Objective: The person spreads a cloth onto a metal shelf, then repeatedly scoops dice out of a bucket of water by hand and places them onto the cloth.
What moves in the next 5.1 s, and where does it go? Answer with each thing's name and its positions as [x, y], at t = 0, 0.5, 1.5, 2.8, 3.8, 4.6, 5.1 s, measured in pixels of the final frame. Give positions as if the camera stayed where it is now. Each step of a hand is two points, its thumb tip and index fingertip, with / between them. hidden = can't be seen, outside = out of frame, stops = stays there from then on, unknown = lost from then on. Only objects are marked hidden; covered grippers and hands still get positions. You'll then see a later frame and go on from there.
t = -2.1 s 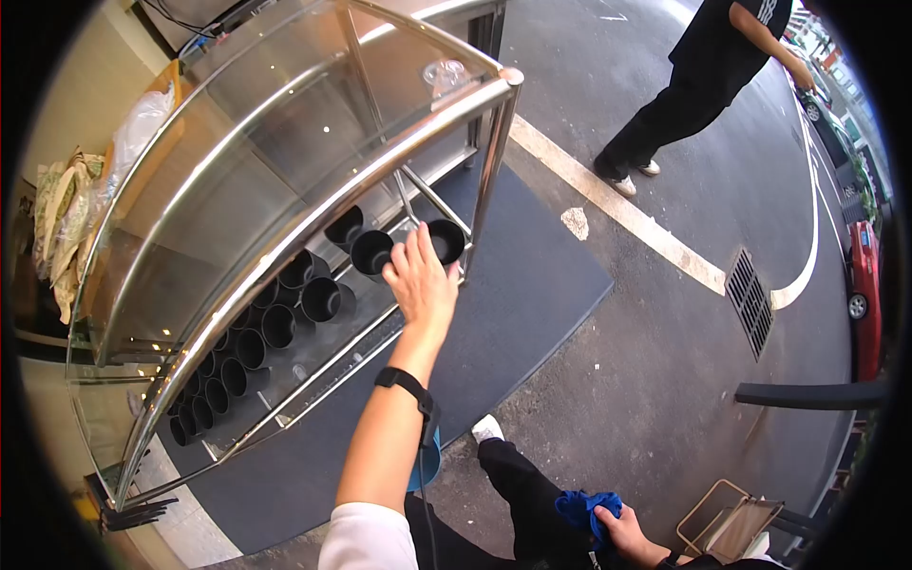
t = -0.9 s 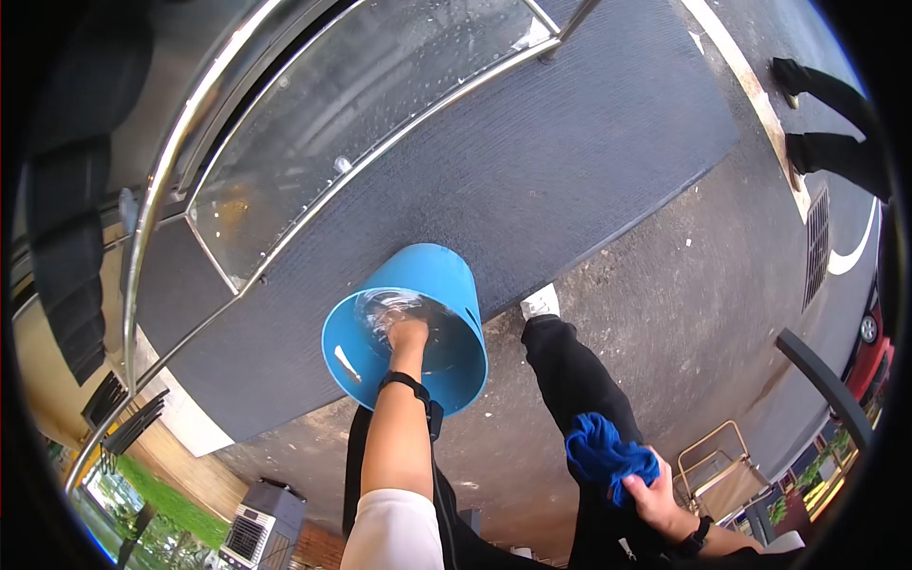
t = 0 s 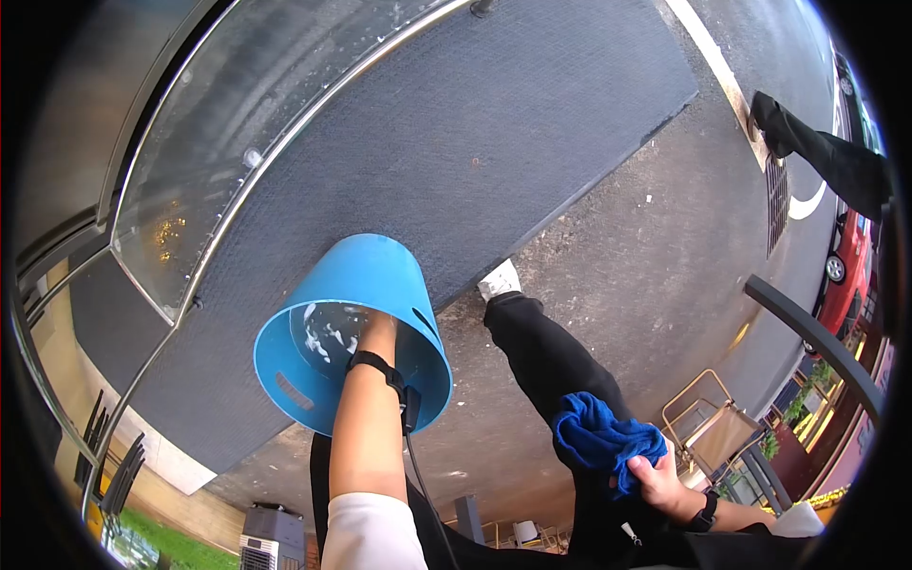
blue cloth: [604, 440] [604, 436] [607, 424] [608, 422] [606, 419] [595, 428] [587, 437]
handful of white dice: hidden hidden hidden hidden hidden [413, 325] [375, 337]
left hand: [400, 278]/[389, 257] [403, 293]/[392, 272] [410, 299]/[399, 279] [396, 305]/[382, 299] [417, 315]/[402, 310] [396, 290]/[416, 291] [359, 309]/[378, 327]
right hand: [628, 461]/[621, 439] [628, 453]/[618, 432] [634, 435]/[619, 416] [634, 433]/[618, 412] [632, 429]/[618, 409] [616, 436]/[606, 416] [607, 443]/[600, 430]

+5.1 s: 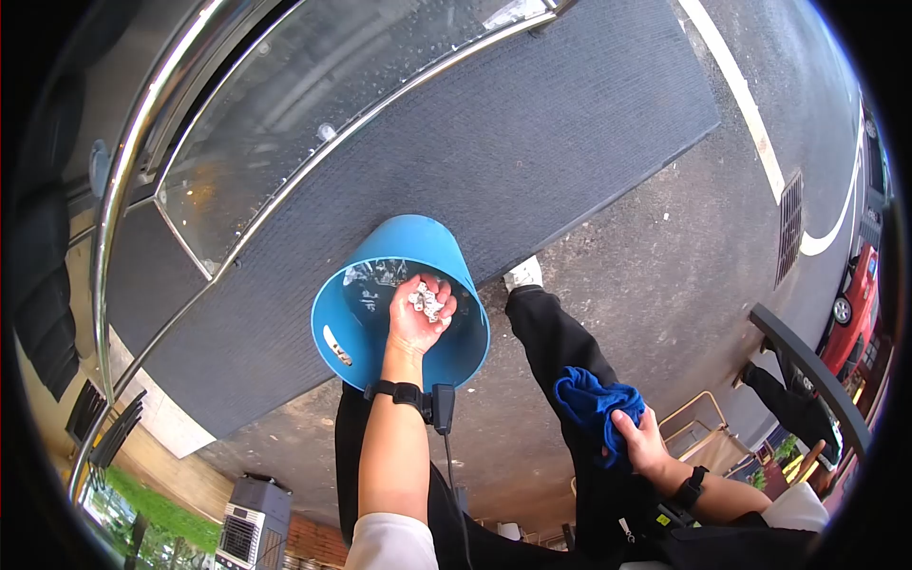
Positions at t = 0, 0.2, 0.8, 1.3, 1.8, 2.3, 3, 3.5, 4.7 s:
blue cloth: [596, 408] [593, 408] [602, 409] [621, 474] hidden hidden hidden hidden hidden
handful of white dice: [425, 301] [418, 314] [394, 346] [388, 403] [368, 506] [374, 533] outside outside outside
left hand: [413, 275]/[428, 293] [392, 283]/[412, 298] [359, 321]/[379, 336] [351, 367]/[371, 394] [321, 481]/[348, 501] [312, 508]/[340, 527] [243, 545]/[276, 567] [222, 542]/[249, 564] [273, 562]/outside
right hand: [613, 412]/[607, 403] [611, 413]/[605, 408] [624, 409]/[615, 414] [656, 560]/[676, 522] unknown

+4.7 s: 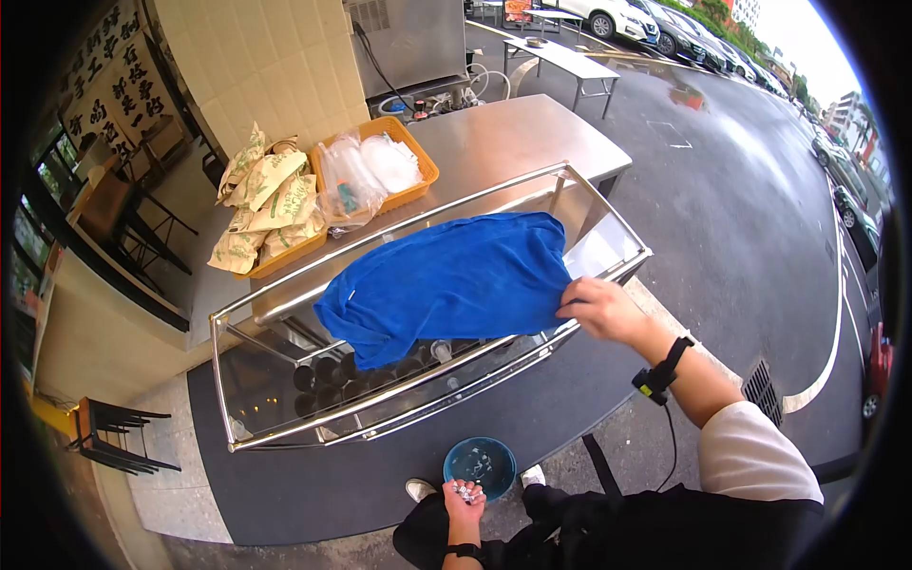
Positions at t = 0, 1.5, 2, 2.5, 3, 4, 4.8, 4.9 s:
blue cloth: [449, 285] [405, 307] [376, 344] [390, 329] [391, 318] stops
handful of white dice: [466, 493] [466, 481] [436, 494] [367, 431] [406, 307] [404, 301] stops
left hand: [452, 479]/[459, 488] [448, 462]/[456, 477] [419, 474]/[427, 490] [352, 395]/[362, 421] [426, 316]/[410, 297] [404, 282]/[390, 248] [460, 449]/[451, 431] [500, 459]/[498, 457]
right hand: [580, 320]/[565, 314] [399, 397]/[384, 384] [380, 287]/[377, 259] [418, 252]/[427, 231] [580, 330]/[580, 325] [588, 434]/[588, 433] [581, 468]/[580, 467] [578, 474]/[578, 472]

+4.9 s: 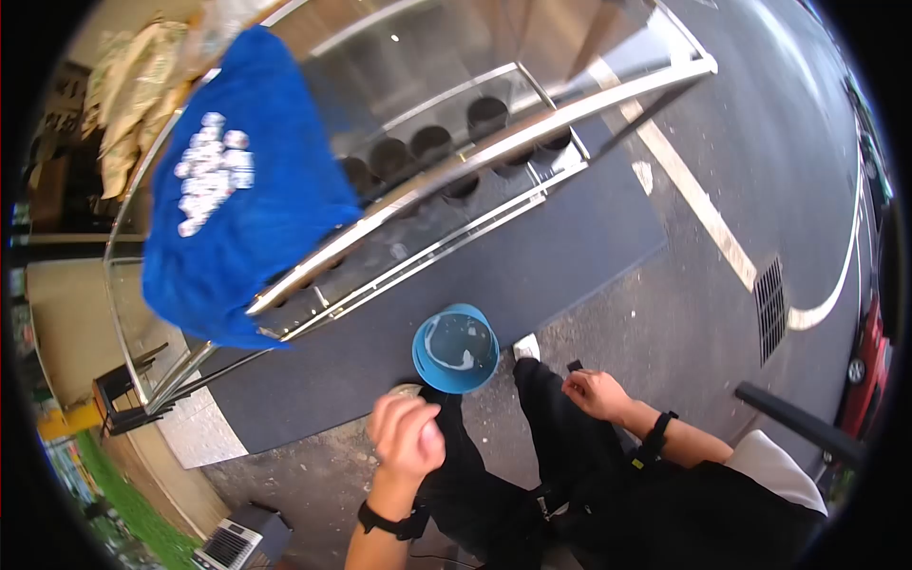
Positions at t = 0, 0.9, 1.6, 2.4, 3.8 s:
left hand: [431, 418]/[431, 411] [459, 338]/[448, 341] [458, 351]/[457, 339] [456, 360]/[450, 357] [479, 338]/[472, 335]
right hand: [570, 393]/[570, 388] [554, 440]/[549, 437] [559, 434]/[553, 430] [562, 428]/[557, 423] [561, 426]/[555, 423]

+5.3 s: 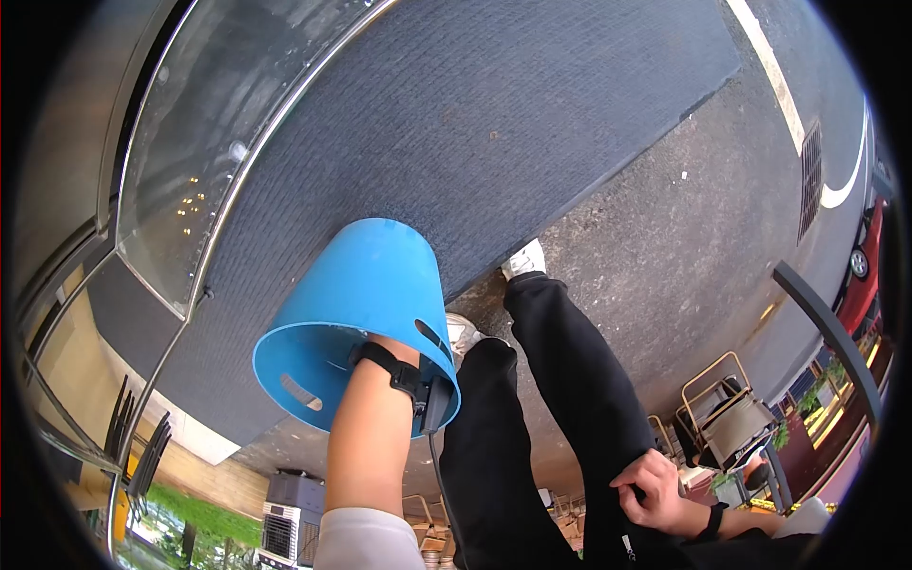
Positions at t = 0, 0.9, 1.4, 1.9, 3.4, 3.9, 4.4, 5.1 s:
handful of white dice: hidden hidden hidden hidden [350, 462] [345, 547] outside outside
left hand: [424, 293]/[412, 291] [423, 292]/[411, 294] [433, 286]/[421, 290] [440, 281]/[428, 288] [310, 433]/[325, 457] [300, 520]/[320, 546] [291, 561]/outside outside
right hand: [625, 486]/[618, 486] [627, 486]/[620, 486] [623, 487]/[616, 487] [622, 488]/[613, 489] [573, 501]/[570, 500] outside/[410, 569] outside outside

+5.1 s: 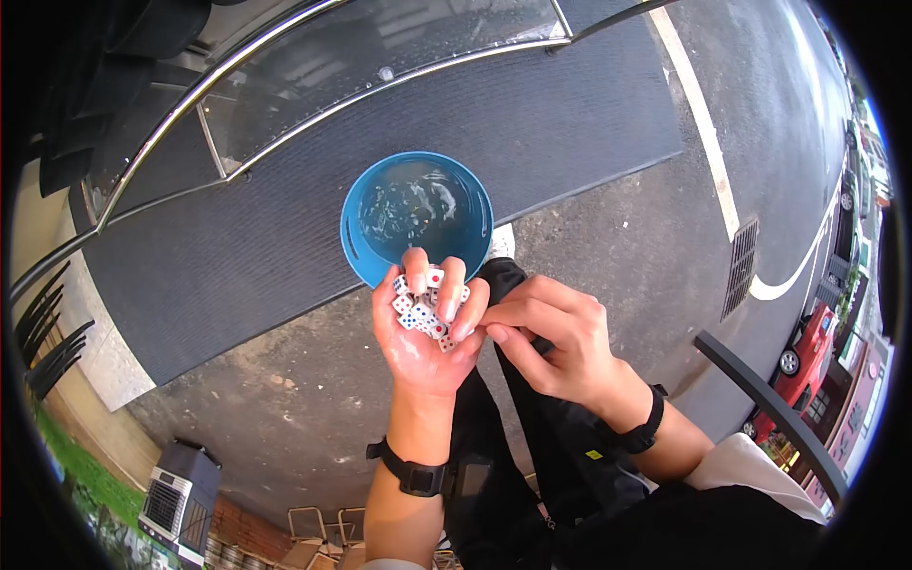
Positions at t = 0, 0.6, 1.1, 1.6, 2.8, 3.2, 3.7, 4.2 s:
handful of white dice: [426, 306] [431, 307] [421, 266] hidden hidden hidden hidden hidden
left hand: [389, 262]/[413, 290] [392, 253]/[421, 301] [400, 225]/[421, 245] unknown
right hand: [494, 328]/[491, 321] [536, 329]/[529, 325] [569, 351]/[564, 348] [649, 371]/[642, 365] [669, 315]/[665, 312] [597, 366]/[594, 365] [557, 381]/[557, 379] [581, 359]/[577, 353]

